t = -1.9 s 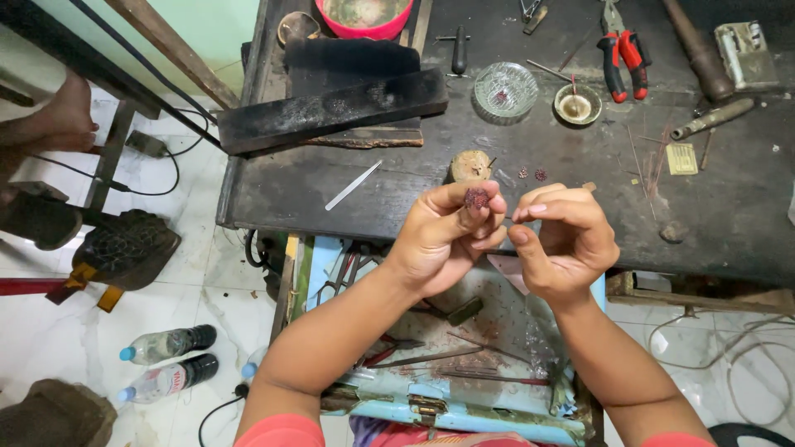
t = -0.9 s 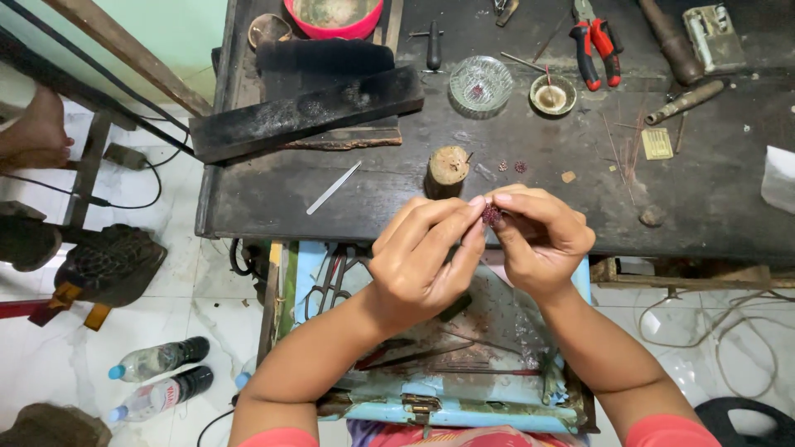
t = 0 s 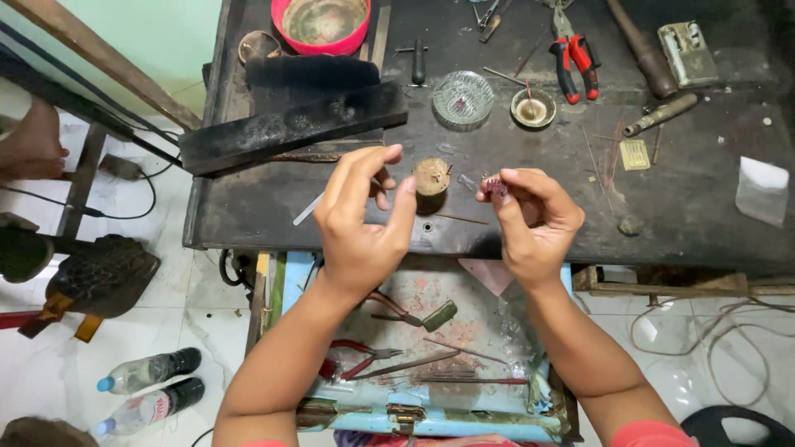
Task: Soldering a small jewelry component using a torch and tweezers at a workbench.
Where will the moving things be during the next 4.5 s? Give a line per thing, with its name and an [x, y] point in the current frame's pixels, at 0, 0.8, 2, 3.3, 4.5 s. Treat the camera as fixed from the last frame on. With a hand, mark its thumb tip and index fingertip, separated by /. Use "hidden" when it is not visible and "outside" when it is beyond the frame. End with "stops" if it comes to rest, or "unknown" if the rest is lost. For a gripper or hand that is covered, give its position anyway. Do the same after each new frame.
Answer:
small reddish filigree jewelry piece: [494, 187] [597, 119] [521, 151] [454, 213] [469, 200]
small green bowl with white interior: [533, 108] [542, 107] [389, 156] [403, 222] [403, 222]
thin applicator stick with red end: [530, 96] hidden hidden [391, 216] [373, 194]
left hand: [406, 175]/[396, 149] [528, 138]/[563, 79] [388, 184]/[388, 135] [375, 217]/[377, 200] [417, 249]/[377, 203]
right hand: [498, 189]/[503, 176] [596, 131]/[613, 106] [530, 161]/[527, 137] [454, 222]/[458, 200] [471, 209]/[476, 188]

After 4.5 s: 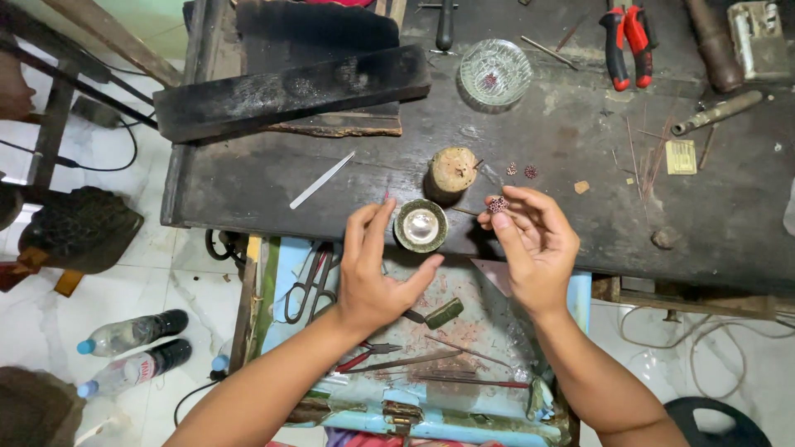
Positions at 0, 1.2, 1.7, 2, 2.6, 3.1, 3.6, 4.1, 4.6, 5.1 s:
small reddish filigree jewelry piece: [498, 205] [482, 214] [466, 216] stops
thin applicator stick with red end: [388, 190] [397, 181] [401, 193] [401, 194] [393, 211] [396, 215] [397, 219] [409, 220] stops
left hand: [434, 258]/[393, 202] [422, 244]/[395, 196] [435, 255]/[404, 204] [442, 257]/[404, 206] [375, 214]/[382, 206] [376, 215]/[384, 211] [385, 216]/[387, 218] stops
right hand: [499, 215]/[508, 191] [484, 224]/[491, 198] [468, 226]/[475, 199] [465, 227]/[472, 201] stops

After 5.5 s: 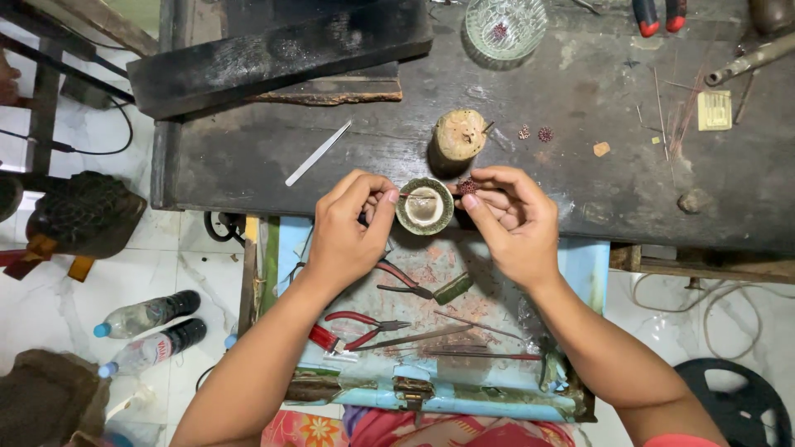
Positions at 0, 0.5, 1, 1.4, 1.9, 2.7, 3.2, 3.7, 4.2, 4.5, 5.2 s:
small reddish filigree jewelry piece: [467, 187] [470, 195] [461, 213] [460, 216] [456, 217] [455, 217] [456, 216] [464, 193] [461, 196] [461, 195] [460, 207]
thin applicator stick with red end: [412, 196] [408, 202] [415, 218] [423, 223] [428, 225] [429, 225] [430, 225] [410, 199] [410, 198] [411, 200] [427, 217]
left hand: [390, 193]/[393, 196] [383, 199]/[389, 203] [387, 217]/[392, 217] [396, 228]/[401, 224] [402, 231]/[404, 229] [406, 234]/[408, 229] [405, 241]/[411, 232] [389, 197]/[389, 198] [389, 197]/[392, 200] [390, 196]/[393, 199] [402, 226]/[406, 221]
right hand: [472, 196]/[478, 174] [471, 210]/[476, 185] [462, 218]/[468, 200] [463, 220]/[465, 209] [461, 219]/[461, 210] [460, 221]/[460, 211] [461, 220]/[461, 212] [475, 198]/[475, 186] [471, 203]/[475, 185] [469, 203]/[474, 185] [463, 216]/[470, 199]

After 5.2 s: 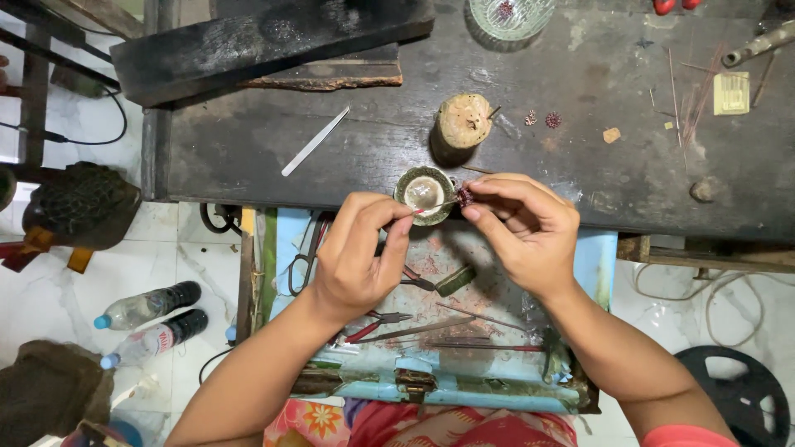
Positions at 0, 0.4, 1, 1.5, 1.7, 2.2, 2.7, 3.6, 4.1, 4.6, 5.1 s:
thin applicator stick with red end: [430, 207] [429, 209] [430, 209] [417, 199] [409, 188] [404, 185] [409, 189] [406, 188] [405, 189] [411, 192] [417, 198]
left hand: [404, 217]/[408, 212] [408, 217]/[411, 209] [409, 218]/[412, 210] [396, 208]/[401, 204] [385, 188]/[384, 190] [380, 185]/[384, 189] [386, 187]/[389, 190] [383, 186]/[386, 190] [382, 188]/[387, 193] [387, 190]/[391, 196] [390, 197]/[396, 200]
right hand: [467, 207]/[475, 188] [465, 210]/[473, 191] [466, 210]/[475, 191] [467, 206]/[477, 186] [473, 196]/[481, 173] [468, 202]/[478, 179] [468, 203]/[478, 180] stops

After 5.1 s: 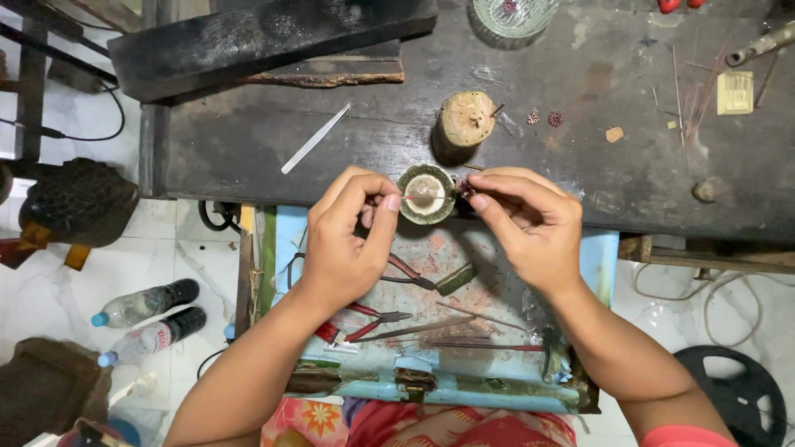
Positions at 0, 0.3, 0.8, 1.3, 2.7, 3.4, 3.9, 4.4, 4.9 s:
small reddish filigree jewelry piece: [466, 189] [463, 196] [461, 200] [458, 203] [460, 196] stops
thin applicator stick with red end: [419, 196] [422, 202] [426, 209] [429, 210] [414, 198] [405, 186] [406, 183] [407, 187] [413, 195]
left hand: [391, 195]/[397, 198] [394, 203]/[399, 202] [402, 212]/[408, 206] [408, 215]/[411, 207] [391, 202]/[395, 199] [382, 185]/[385, 189] [381, 182]/[384, 186] [384, 185]/[387, 189] [389, 192]/[392, 198]
right hand: [474, 196]/[477, 184] [473, 200]/[474, 188] [471, 201]/[468, 191] [470, 201]/[464, 196] [470, 193]/[466, 188] [474, 189]/[469, 180] stops

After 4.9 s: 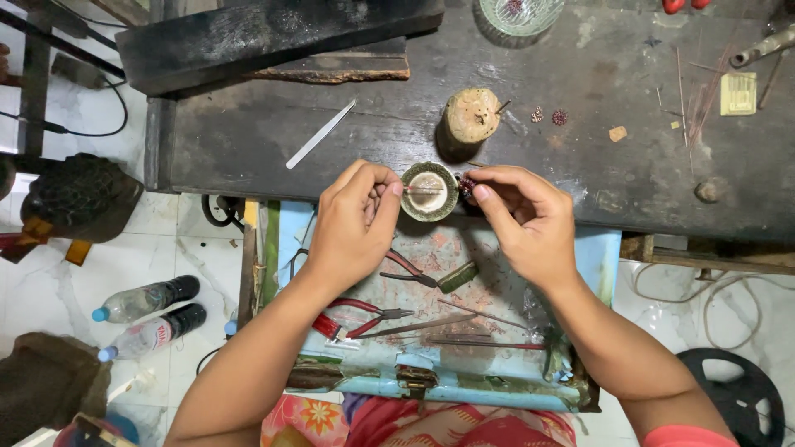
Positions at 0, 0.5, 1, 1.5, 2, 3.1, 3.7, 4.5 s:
thin applicator stick with red end: [417, 190] [434, 206] [436, 210] [437, 210] [437, 210] [417, 191] [407, 186] [396, 183]
left hand: [394, 187]/[397, 193] [412, 208]/[416, 205] [414, 214]/[417, 206] [417, 213]/[420, 208] [414, 214]/[420, 205] [390, 197]/[395, 194] [402, 191]/[397, 179] [460, 218]/[466, 217]
right hand: [479, 185]/[474, 176] [477, 196]/[473, 188] [477, 198]/[469, 193] [476, 198]/[468, 193] [475, 197]/[467, 194] [477, 197]/[469, 190] [483, 202]/[485, 189] [480, 211]/[479, 202]

